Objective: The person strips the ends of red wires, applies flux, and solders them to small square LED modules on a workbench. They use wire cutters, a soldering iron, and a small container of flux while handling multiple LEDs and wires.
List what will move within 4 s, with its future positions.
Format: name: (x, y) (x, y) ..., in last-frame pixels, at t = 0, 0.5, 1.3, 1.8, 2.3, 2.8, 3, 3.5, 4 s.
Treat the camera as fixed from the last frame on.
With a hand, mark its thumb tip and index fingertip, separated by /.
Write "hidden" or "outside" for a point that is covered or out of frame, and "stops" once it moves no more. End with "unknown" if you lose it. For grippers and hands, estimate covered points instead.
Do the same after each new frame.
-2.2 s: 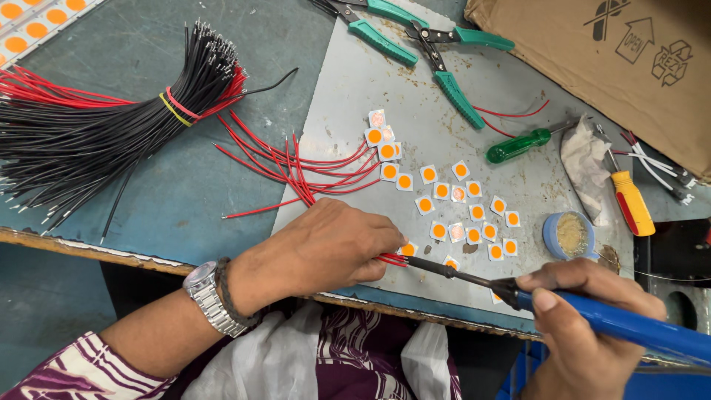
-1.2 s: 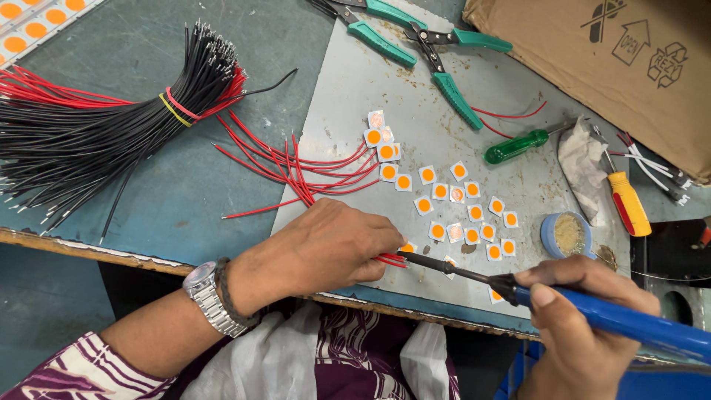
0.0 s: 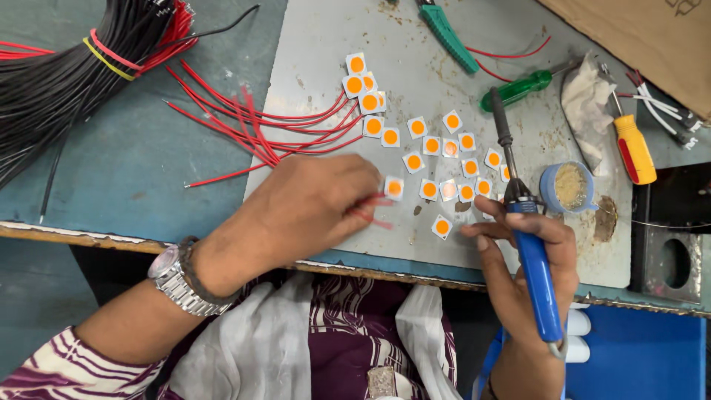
blue soldering iron: (524, 217) (527, 218) (485, 214) (477, 214) (484, 217) (491, 219) (534, 239) (592, 301) (587, 294)
small bunch of red wires: (311, 183) (300, 175) (340, 216) (347, 219) (354, 212) stops
square orange-and-white LED module: (394, 188) (404, 142) (405, 133) stops
left hand: (372, 212)/(372, 194) (380, 178)/(379, 165) (405, 241)/(400, 227) (410, 243)/(409, 230) (411, 248)/(414, 233) (410, 244)/(412, 232) (411, 246)/(417, 232) (408, 248)/(414, 230) (406, 246)/(410, 230)
right hand: (481, 243)/(515, 222) (486, 244)/(520, 221) (445, 238)/(477, 215) (434, 237)/(469, 211) (440, 239)/(479, 216) (445, 242)/(481, 221) (519, 263)/(541, 218) (585, 295)/(584, 282) (565, 286)/(559, 269)

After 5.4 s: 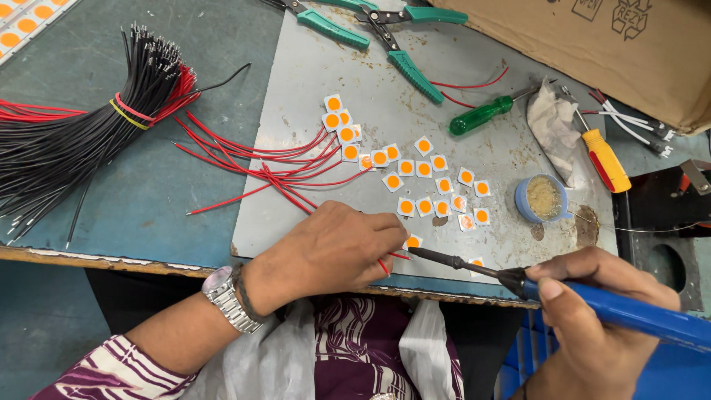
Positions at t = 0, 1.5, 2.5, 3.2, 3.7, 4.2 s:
blue soldering iron: (564, 294) (558, 293) (569, 293) (515, 212) (421, 197) (425, 212)
small bunch of red wires: (337, 231) (338, 231) (338, 232) (321, 220) (248, 203) (280, 213)
square orange-and-white LED module: (412, 242) (412, 242) (412, 242) (405, 223) (313, 104) (303, 114)
square orange-and-white LED module: (393, 181) (393, 181) (393, 181) (393, 181) (384, 206) (394, 234)
left hand: (386, 260)/(392, 244) (388, 272)/(388, 246) (387, 274)/(385, 248) (382, 234)/(381, 219) (318, 166)/(315, 149) (356, 225)/(354, 217)
right hand: (546, 284)/(547, 270) (543, 282)/(542, 268) (560, 278)/(557, 267) (487, 230)/(502, 207) (409, 217)/(408, 196) (386, 244)/(410, 211)

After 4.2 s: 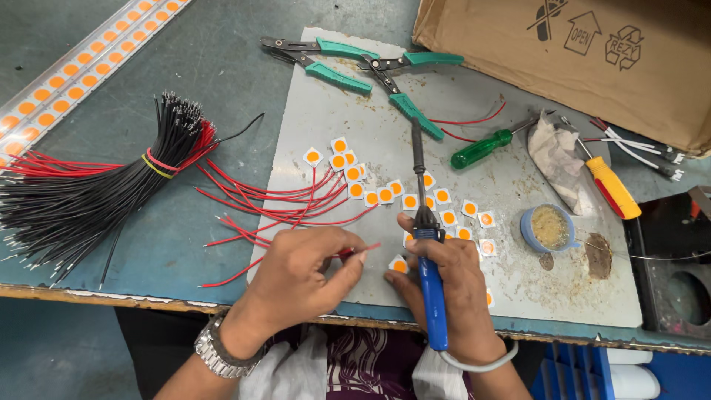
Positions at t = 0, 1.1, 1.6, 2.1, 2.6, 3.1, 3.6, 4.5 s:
blue soldering iron: (428, 244) (573, 315) (543, 320) (542, 323) (532, 316) (552, 317) (558, 325) outside
small bunch of red wires: (289, 249) (323, 257) (322, 257) (323, 258) (323, 257) (323, 257) (321, 257) (252, 257)
square orange-and-white LED module: (399, 266) (398, 270) (398, 270) (398, 270) (398, 270) (398, 270) (398, 270) (307, 140)
left hand: (360, 259)/(358, 251) (376, 295)/(375, 272) (378, 297)/(372, 274) (378, 294)/(374, 275) (378, 293)/(373, 274) (379, 295)/(371, 274) (378, 293)/(372, 274) (317, 200)/(319, 187)
right hand: (392, 275)/(412, 244) (587, 320)/(588, 286) (524, 312)/(524, 298) (524, 313)/(525, 300) (507, 309)/(514, 293) (539, 307)/(545, 284) (563, 322)/(561, 312) outside

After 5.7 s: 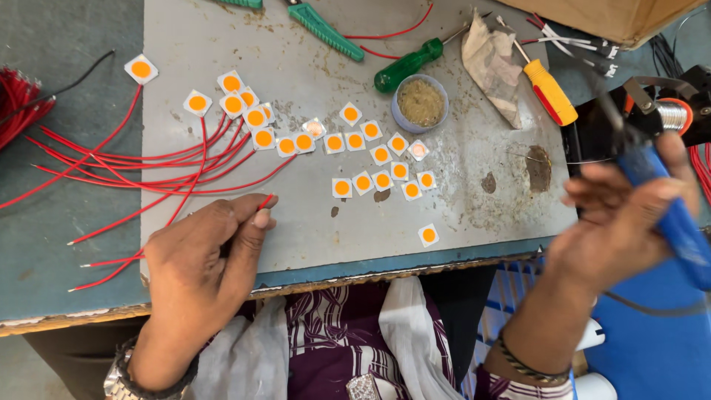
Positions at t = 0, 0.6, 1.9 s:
blue soldering iron: (644, 169) (646, 195) (643, 169)
right hand: (670, 191)/(657, 151) (686, 183)/(667, 191) (682, 155)/(666, 167)

